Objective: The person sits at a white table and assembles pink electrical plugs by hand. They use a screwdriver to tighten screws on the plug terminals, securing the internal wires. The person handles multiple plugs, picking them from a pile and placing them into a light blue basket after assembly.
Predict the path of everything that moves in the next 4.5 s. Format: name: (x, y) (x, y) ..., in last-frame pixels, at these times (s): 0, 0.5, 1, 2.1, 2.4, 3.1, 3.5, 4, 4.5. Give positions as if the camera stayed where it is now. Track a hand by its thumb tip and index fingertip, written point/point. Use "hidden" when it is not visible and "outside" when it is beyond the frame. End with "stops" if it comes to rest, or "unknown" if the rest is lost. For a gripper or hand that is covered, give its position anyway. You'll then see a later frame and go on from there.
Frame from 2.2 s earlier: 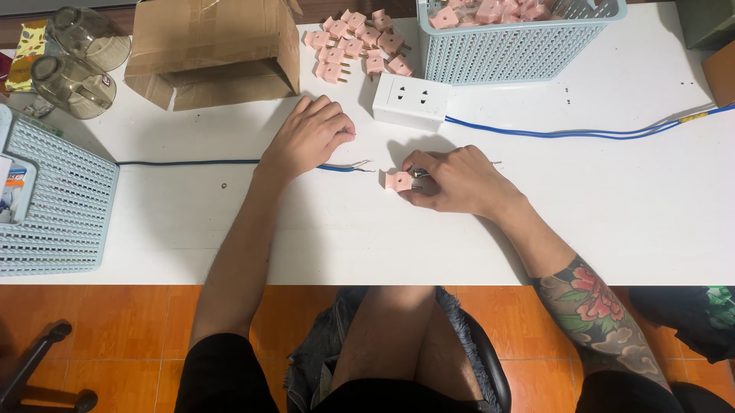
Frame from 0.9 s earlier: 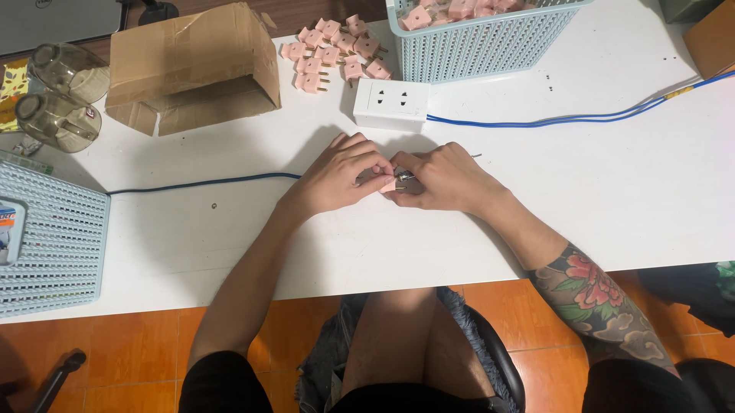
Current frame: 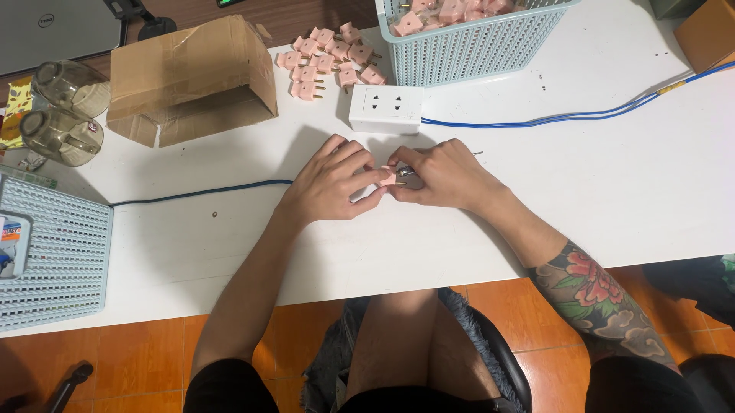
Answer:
pink two-pin plug: (388, 177) (389, 175) (390, 174) (390, 170) (349, 133) (305, 90) (317, 90) (346, 115) (353, 116)
clear-handled screwdriver: (408, 171) (409, 169) (410, 169) (411, 167) (420, 157) (349, 142) (350, 139) (383, 126) (383, 134)
left hand: (384, 188)/(382, 180) (385, 186)/(384, 179) (384, 184)/(383, 176) (386, 171)/(382, 169) (345, 138)/(350, 131) (305, 103)/(295, 90) (316, 103)/(312, 90) (347, 126)/(354, 111) (347, 131)/(358, 119)
right hand: (393, 186)/(401, 167) (394, 184)/(402, 165) (395, 185)/(403, 167) (396, 180)/(402, 158) (397, 161)/(399, 136) (337, 145)/(339, 136) (340, 143)/(340, 136) (359, 122)/(355, 117) (354, 127)/(350, 122)

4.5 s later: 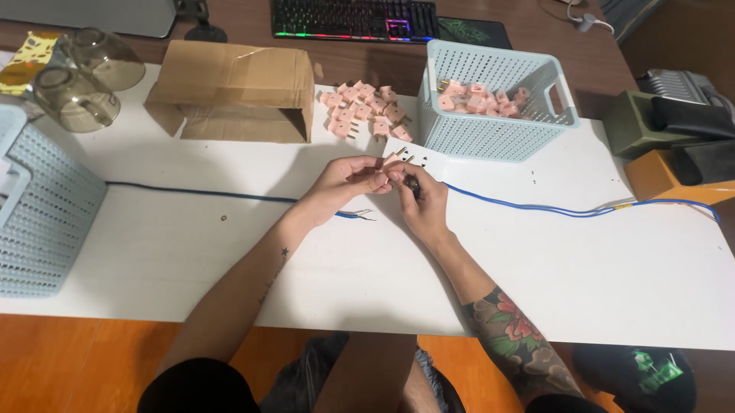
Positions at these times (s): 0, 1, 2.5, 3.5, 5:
pink two-pin plug: (393, 164) (390, 163) (350, 130) (357, 133) (368, 144)
clear-handled screwdriver: (413, 186) (421, 176) (398, 162) (392, 162) (386, 175)
left hand: (389, 176)/(395, 167) (380, 167)/(386, 165) (339, 138)/(345, 131) (349, 146)/(346, 140) (357, 158)/(357, 151)
right hand: (390, 173)/(387, 168) (393, 166)/(405, 157) (395, 164)/(399, 154) (389, 166)/(396, 163) (375, 177)/(382, 167)

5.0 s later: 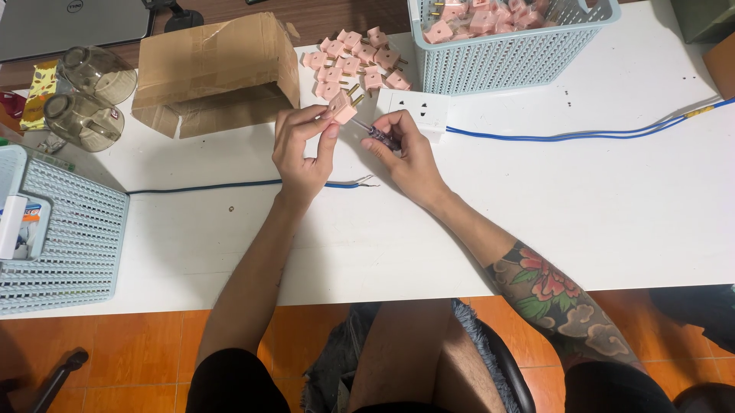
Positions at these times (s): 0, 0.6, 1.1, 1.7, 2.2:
pink two-pin plug: (342, 108) (344, 109) (336, 107) (328, 98) (322, 99)
left hand: (335, 126)/(332, 118) (338, 129)/(333, 121) (333, 125)/(328, 119) (325, 119)/(322, 117) (319, 116)/(315, 114)

